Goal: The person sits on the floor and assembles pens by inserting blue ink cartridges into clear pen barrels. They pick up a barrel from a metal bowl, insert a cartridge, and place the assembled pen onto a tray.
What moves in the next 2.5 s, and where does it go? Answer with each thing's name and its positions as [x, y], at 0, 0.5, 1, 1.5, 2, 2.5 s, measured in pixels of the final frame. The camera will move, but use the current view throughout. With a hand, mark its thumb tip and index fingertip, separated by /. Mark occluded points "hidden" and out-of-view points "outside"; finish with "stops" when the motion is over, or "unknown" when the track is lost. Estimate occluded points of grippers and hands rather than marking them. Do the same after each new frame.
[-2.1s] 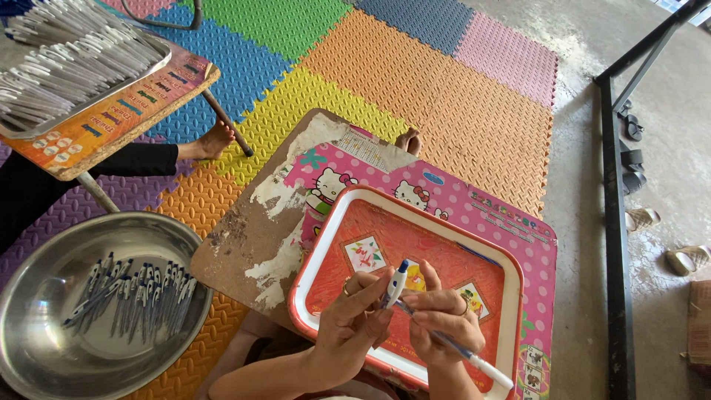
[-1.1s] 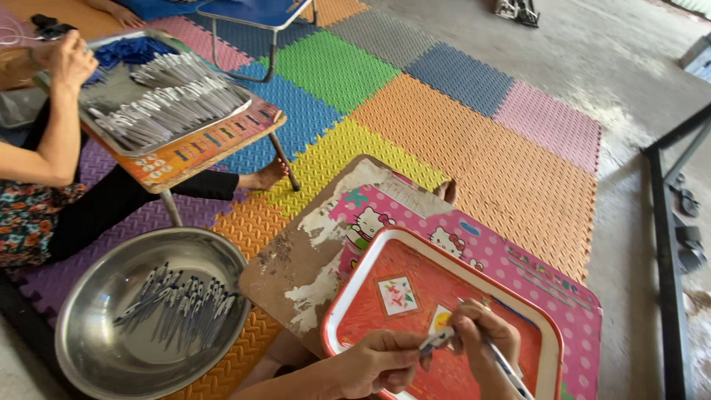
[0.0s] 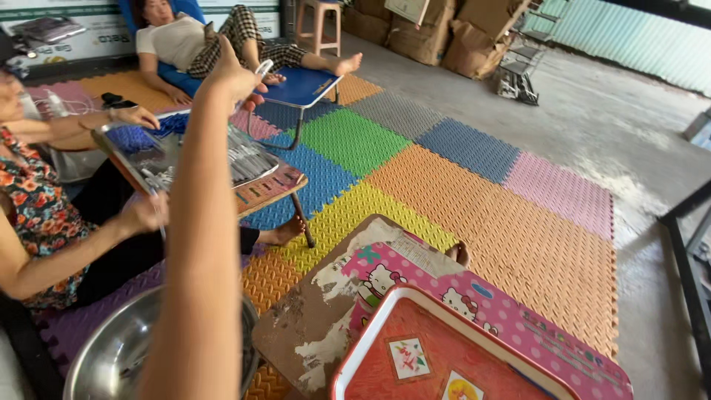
clear pen barrel with white clip: [253, 82] [410, 254] [491, 304] [513, 283] [413, 356] [407, 296]
blue and white pen: hidden hidden [533, 390] [524, 398] outside outside
blue ink cartridge: hidden hidden hidden [484, 334] [454, 385] [520, 378]
left hand: [261, 75]/[215, 39] [398, 268]/[418, 271] [489, 320]/[495, 300] [496, 261]/[483, 272] [434, 384]/[438, 376] [411, 317]/[413, 314]

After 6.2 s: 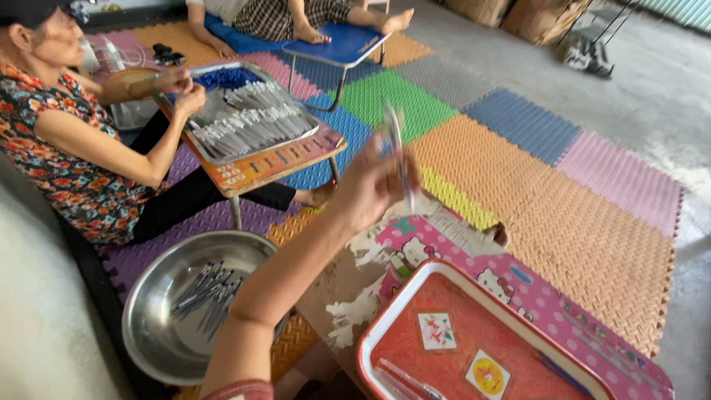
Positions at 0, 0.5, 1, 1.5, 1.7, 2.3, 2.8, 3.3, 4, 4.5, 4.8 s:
blue and white pen: hidden hidden hidden outside outside outside outside outside [402, 358] [351, 296] [339, 278]
clear pen barrel with white clip: [399, 158] [450, 345] [455, 334] [481, 377] [485, 386] [477, 364] [426, 370] [402, 392] [368, 352] [348, 325] [338, 312]
short blue pen plunger: hidden [472, 318] [469, 303] [498, 349] [500, 359] [488, 337] [437, 358] [413, 380] hidden hidden hidden
left hand: [401, 162]/[401, 133] [446, 356]/[470, 325] [446, 334]/[479, 321] [472, 376]/[512, 376] [476, 386]/[513, 379] [485, 392]/[505, 388] [439, 397]/[448, 391] outside [387, 371]/[393, 365] [351, 304]/[354, 295] [320, 288]/[320, 282]

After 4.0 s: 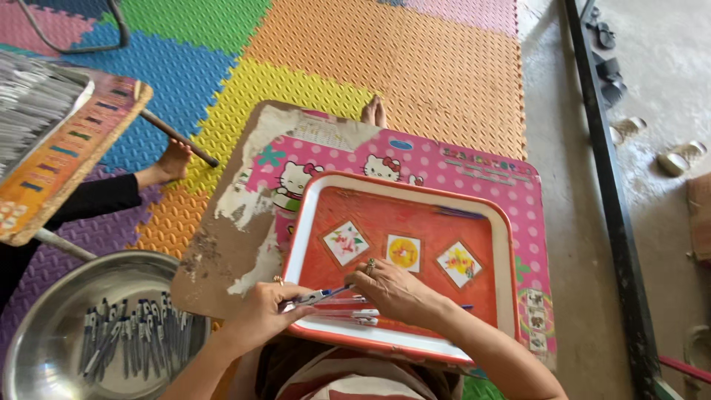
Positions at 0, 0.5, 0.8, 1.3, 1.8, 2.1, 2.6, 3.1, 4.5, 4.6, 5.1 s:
blue and white pen: [317, 297] [241, 268] [232, 247] [250, 244] stops
clear pen barrel with white clip: [289, 304] [261, 289] [247, 281] [226, 270] [262, 278] [263, 280] [263, 280] [262, 280] [380, 314] [385, 315] [386, 310]
blue ink cartridge: hidden hidden hidden hidden hidden hidden [444, 212] [446, 207] [440, 324] [445, 323] [450, 328]
short blue pen plunger: hidden hidden hidden hidden [277, 259] [277, 260] [277, 260] [275, 258] [389, 275] [396, 273] [395, 277]
left hand: [314, 310]/[319, 299] [251, 271]/[250, 260] [220, 265]/[217, 260] [236, 270]/[226, 266] [275, 283]/[265, 272] [276, 284]/[265, 272] [273, 284]/[266, 274] [274, 286]/[275, 269] [378, 329]/[395, 289] [380, 326]/[401, 288] [385, 328]/[400, 289]
right hand: [354, 291]/[346, 284] [312, 284]/[290, 240] [531, 163]/[528, 147] [459, 223]/[456, 224] [460, 220]/[454, 214] [463, 218]/[456, 214] [453, 213]/[447, 205] [453, 214]/[449, 208] [394, 319]/[404, 317] [397, 316]/[408, 316] [401, 315]/[413, 315]

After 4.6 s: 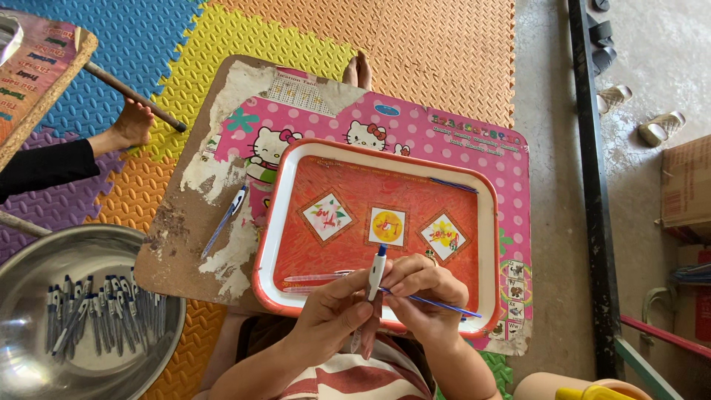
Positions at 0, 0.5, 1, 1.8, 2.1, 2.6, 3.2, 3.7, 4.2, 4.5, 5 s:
clear pen barrel with white clip: [370, 293] [371, 289] [383, 286] [372, 278] [369, 283] [346, 264] [334, 265] [337, 263] [363, 299] [378, 311] [361, 263]
blue ink cartridge: [433, 303] [439, 310] [445, 294] [433, 263] [461, 233] [472, 285] [469, 285] [477, 297] [468, 295] [447, 294] [416, 294]
short blue pen plunger: [382, 250] [383, 253] [394, 259] [411, 248] [416, 244] [441, 276] [442, 289] [452, 296] stops
left hand: [365, 306]/[387, 265] [370, 307]/[386, 266] [379, 309]/[384, 267] [364, 288]/[379, 280] [359, 291]/[375, 286] [341, 274]/[352, 265] [332, 270]/[341, 261] [334, 271]/[343, 261] [355, 305]/[374, 289] [368, 316]/[374, 308] [364, 252]/[369, 256]
right hand: [384, 297]/[394, 296] [388, 296]/[401, 296] [392, 293]/[408, 293] [390, 255]/[387, 260] [433, 226]/[417, 231] [450, 277]/[444, 271] [434, 295]/[447, 292] [450, 298]/[450, 289] [440, 298]/[439, 283] [399, 296]/[395, 295] [389, 284]/[382, 275]

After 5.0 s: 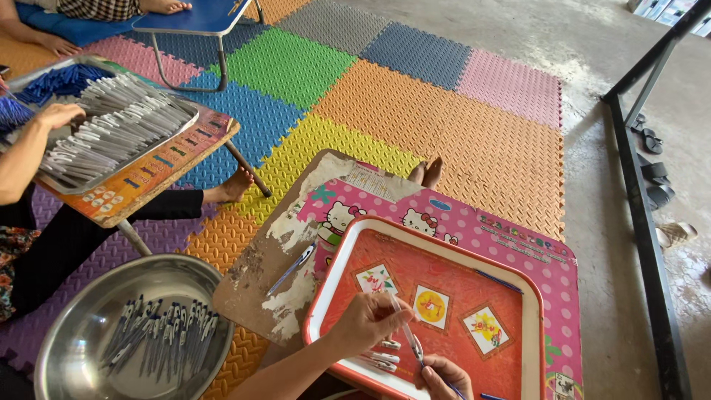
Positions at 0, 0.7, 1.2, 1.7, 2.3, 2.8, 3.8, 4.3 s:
clear pen barrel with white clip: [405, 328] [431, 276] [422, 241] [341, 314] [287, 283] [284, 283] [371, 266] [368, 324]
blue ink cartridge: [453, 389] [457, 361] [456, 337] [515, 287] [354, 324] [355, 289] [425, 311] [409, 325]
left hand: [410, 316]/[413, 323] [438, 264]/[442, 276] [418, 223]/[425, 238] [338, 327]/[337, 324] [295, 288]/[297, 287] [293, 288]/[299, 281] [365, 266]/[359, 245] [294, 272]/[287, 257]
right hand: [425, 370]/[419, 360] [438, 342]/[429, 319] [436, 318]/[426, 313] [494, 282]/[494, 277] [333, 340]/[337, 333] [345, 294]/[346, 291] [391, 299]/[387, 290] [381, 339]/[381, 323]

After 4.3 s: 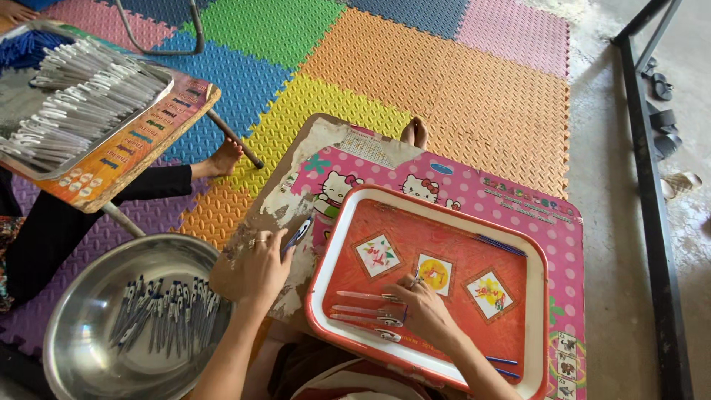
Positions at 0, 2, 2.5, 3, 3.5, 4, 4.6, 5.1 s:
blue and white pen: [290, 244] [408, 315] [408, 327] [400, 292] [417, 293] [437, 317] [438, 323] [434, 316]
clear pen barrel with white clip: [370, 297] [356, 294] stops
blue ink cartridge: [411, 294] [474, 354] [475, 354] [477, 354] [481, 355] [496, 341] [501, 344] [497, 338]
left hand: [292, 247]/[283, 232] [399, 319]/[419, 304] [399, 332]/[412, 321] [387, 304]/[404, 306] [405, 311]/[422, 286] [423, 335]/[438, 307] [425, 342]/[437, 315] [423, 337]/[432, 312]
right hand: [383, 310]/[383, 294] [446, 351]/[451, 350] [457, 350]/[458, 339] unknown

